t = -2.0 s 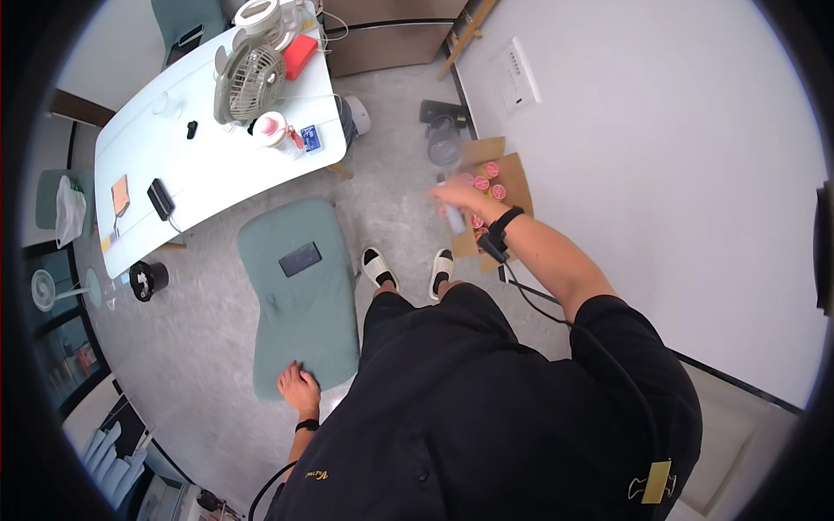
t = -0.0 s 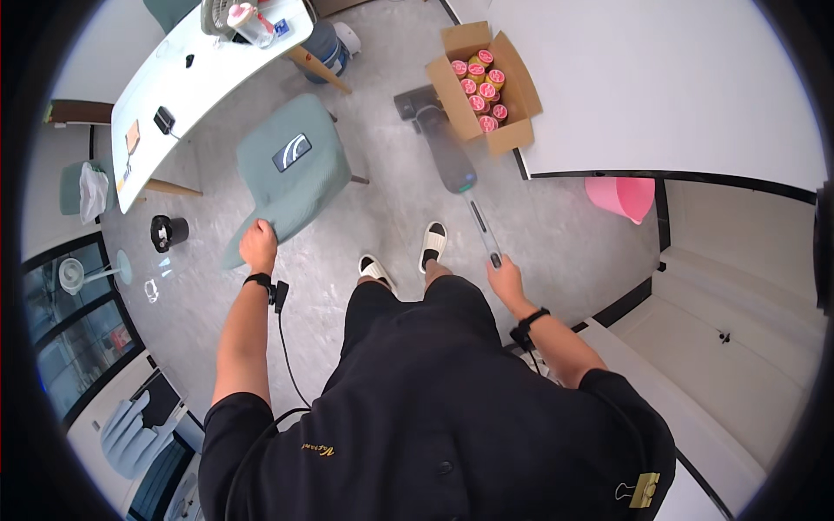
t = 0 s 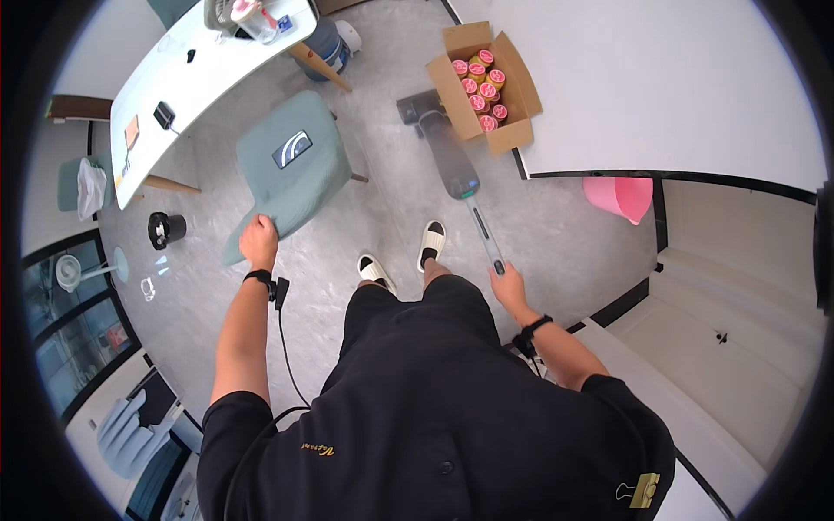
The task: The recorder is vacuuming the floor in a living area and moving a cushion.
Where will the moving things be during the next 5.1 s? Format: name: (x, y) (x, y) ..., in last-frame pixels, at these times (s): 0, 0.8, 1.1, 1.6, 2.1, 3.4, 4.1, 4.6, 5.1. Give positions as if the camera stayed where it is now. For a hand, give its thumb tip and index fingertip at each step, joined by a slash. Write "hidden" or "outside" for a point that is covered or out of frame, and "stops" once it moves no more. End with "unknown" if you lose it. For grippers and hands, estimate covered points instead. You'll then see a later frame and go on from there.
gray and black upright vacuum cleaner: (452, 164) (440, 165) (467, 181) (527, 305) (548, 293) (563, 252) (544, 333) (556, 360) (588, 309)
left hand: (263, 216)/(264, 224) (302, 340)/(293, 329) (345, 417)/(337, 414) (367, 393)/(364, 393) (373, 386)/(369, 384) (369, 407)/(367, 403) (375, 404)/(373, 401) (379, 403)/(377, 399) (380, 421)/(379, 418)
right hand: (491, 266)/(501, 267) (482, 240)/(492, 240) (501, 249)/(509, 251) (540, 383)/(543, 387) (571, 349)/(570, 356) (600, 299)/(606, 299) (554, 395)/(558, 397) (562, 391)/(561, 401) (585, 323)/(581, 330)

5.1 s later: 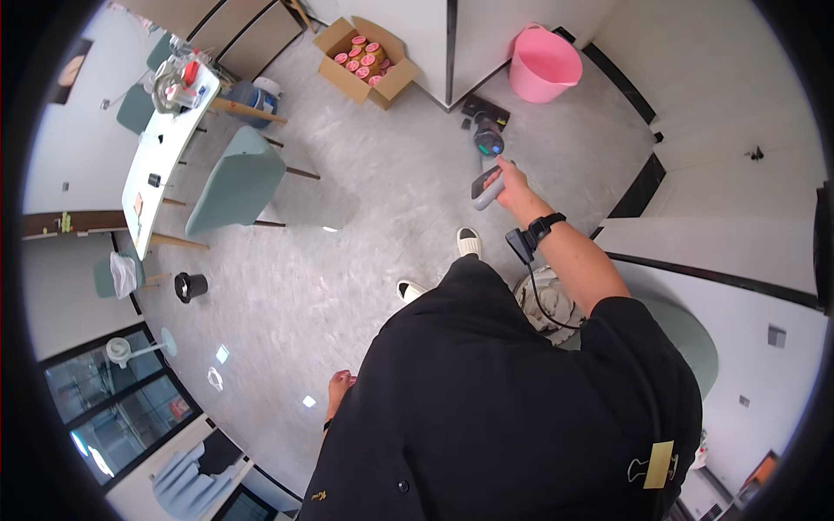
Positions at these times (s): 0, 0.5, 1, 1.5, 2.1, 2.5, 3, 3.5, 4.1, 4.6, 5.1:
gray and black upright vacuum cleaner: (487, 138) (498, 177) (501, 213) (400, 142) (379, 152) (467, 220) (454, 231) (335, 156) (277, 119) (318, 159) (392, 213)
green cushioned chair: (240, 182) (240, 182) (240, 182) (240, 182) (240, 182) (240, 182) (240, 182) (240, 182) (240, 182) (242, 180) (258, 232)
left hand: (347, 372)/(349, 372) (377, 385)/(379, 387) (365, 327)/(368, 328) (400, 385)/(401, 385) (417, 403)/(419, 403) (370, 375)/(373, 375) (354, 375)/(358, 374) (312, 355)/(315, 355) (211, 226)/(192, 213) (216, 218)/(211, 218) (239, 280)/(240, 281)
right hand: (499, 157)/(501, 168) (536, 232)/(541, 240) (597, 269)/(605, 263) (471, 170)/(480, 173) (459, 182)/(467, 186) (574, 266)/(583, 268) (557, 285)/(568, 279) (405, 196)/(419, 196) (325, 151)/(336, 151) (385, 214)/(394, 216) (488, 284)/(501, 281)

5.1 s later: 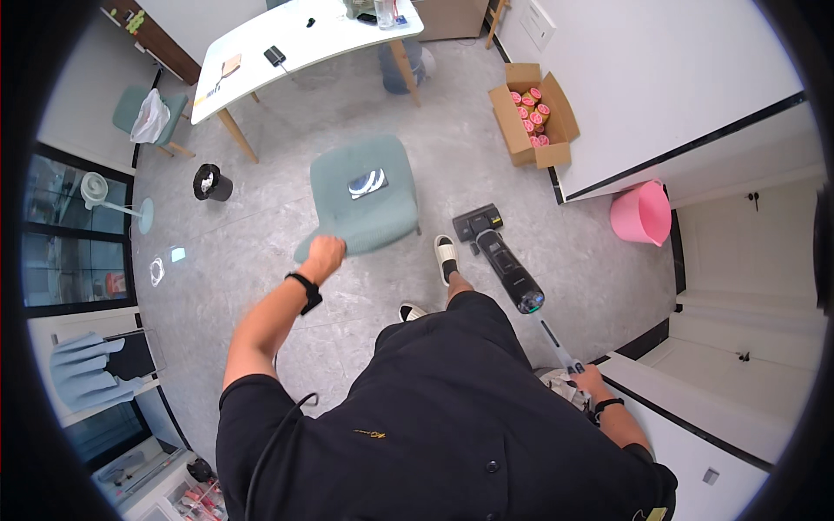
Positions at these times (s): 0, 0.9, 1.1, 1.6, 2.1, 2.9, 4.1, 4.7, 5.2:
gray and black upright vacuum cleaner: (516, 279) (435, 138) (417, 108) (367, 79) (344, 72) (430, 193) (293, 92) (349, 129) (429, 158)
green cushioned chair: (362, 203) (353, 266) stops
left hand: (338, 250)/(335, 252) (335, 340)/(332, 330) (354, 339)/(344, 321) (356, 339)/(345, 317) (355, 337)/(344, 315) (358, 329)/(353, 310) stops
right hand: (570, 376)/(577, 377) (498, 193)/(507, 200) (483, 146)/(492, 149) (405, 83)/(410, 84) (362, 77)/(368, 75) (526, 229)/(533, 233) (315, 84)/(318, 84) (427, 130)/(438, 132) (538, 124)/(548, 121)

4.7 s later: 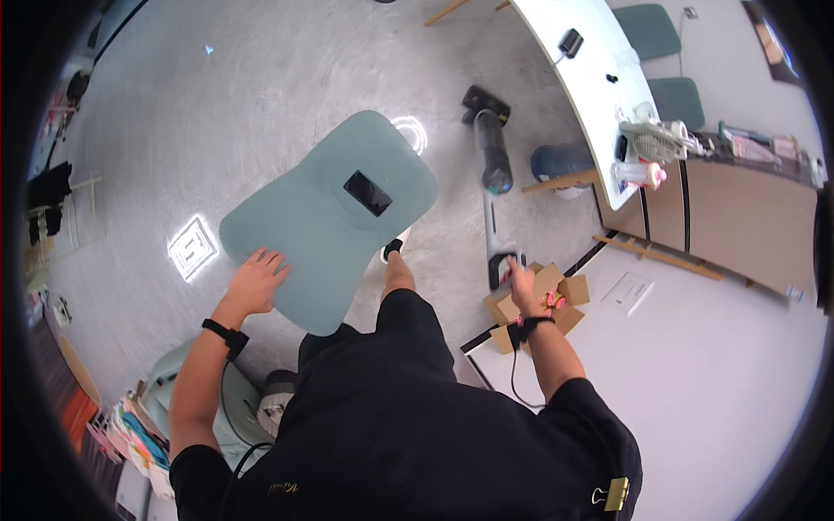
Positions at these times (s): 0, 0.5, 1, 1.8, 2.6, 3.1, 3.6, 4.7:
gray and black upright vacuum cleaner: (494, 163) (478, 259) (472, 161) (463, 138) (491, 204) (484, 81) (484, 84) (472, 187)
left hand: (270, 288)/(285, 268) (272, 285)/(288, 266) (271, 289)/(287, 269) (272, 283)/(265, 280) (282, 278)/(279, 274) stops
right hand: (509, 258)/(509, 269) (536, 364)/(540, 370) (542, 248)/(548, 254) (527, 237)/(531, 239) (534, 314)/(539, 320) (518, 150)/(517, 160) (507, 132)/(508, 143) (524, 296)/(528, 308)

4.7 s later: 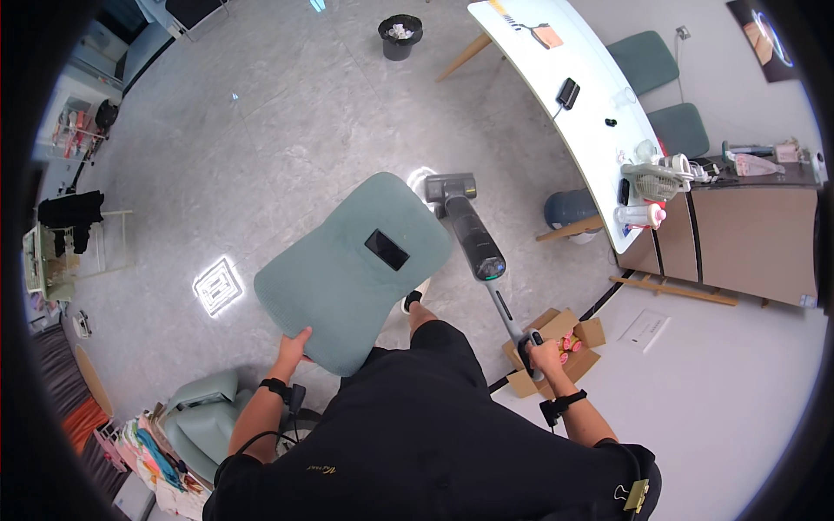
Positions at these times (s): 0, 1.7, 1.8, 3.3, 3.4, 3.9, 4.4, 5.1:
gray and black upright vacuum cleaner: (478, 245) (497, 330) (498, 328) (492, 207) (497, 188) (512, 101) (488, 152) (524, 106)
green cushioned chair: (353, 271) (366, 264) (365, 264) (347, 255) stops
left hand: (308, 327)/(305, 322) (304, 305)/(308, 296) (304, 304)/(308, 294) (305, 304)/(305, 295) (305, 305)/(305, 295) (292, 318)/(293, 311) (294, 322)/(293, 317) (291, 327)/(291, 323)
right hand: (528, 342)/(532, 353) (490, 428)/(492, 430) (490, 425)/(492, 427) (539, 286)/(544, 293) (543, 258)/(546, 265) (528, 132)/(529, 137) (517, 208)/(519, 221) (534, 118)/(532, 121)

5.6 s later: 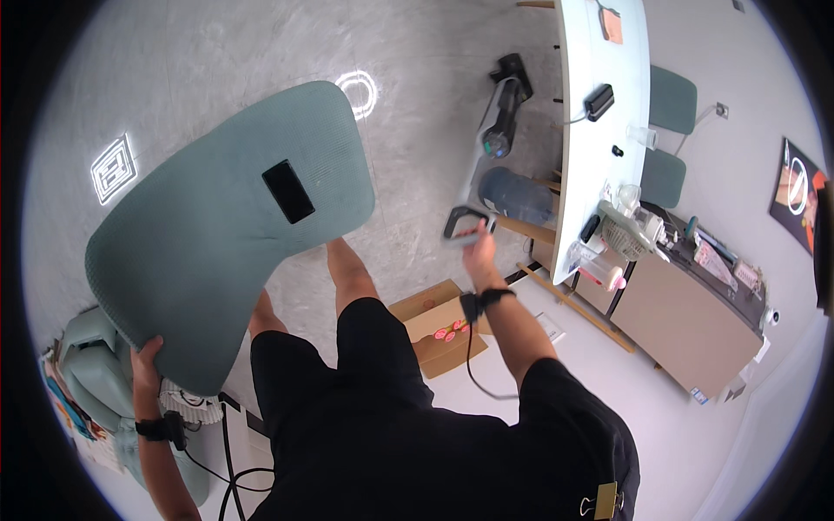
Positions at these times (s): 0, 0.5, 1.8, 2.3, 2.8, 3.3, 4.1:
gray and black upright vacuum cleaner: (499, 129) (444, 179) (429, 295) (470, 294) (499, 250) (466, 274) (450, 281)
green cushioned chair: (228, 225) (226, 232) (252, 236) (261, 241) (264, 236) (277, 256) (268, 247)
left hand: (153, 341)/(152, 317) (157, 332)/(157, 312) (150, 310)/(151, 297) (156, 322)/(159, 312) (154, 327)/(161, 305) (187, 332)/(195, 299) (171, 300)/(180, 279)
right hand: (484, 220)/(475, 226) (488, 268)/(475, 287) (371, 378)/(364, 384) (401, 349)/(390, 352) (444, 322)/(434, 330) (448, 364)/(442, 372) (430, 379)/(425, 384)

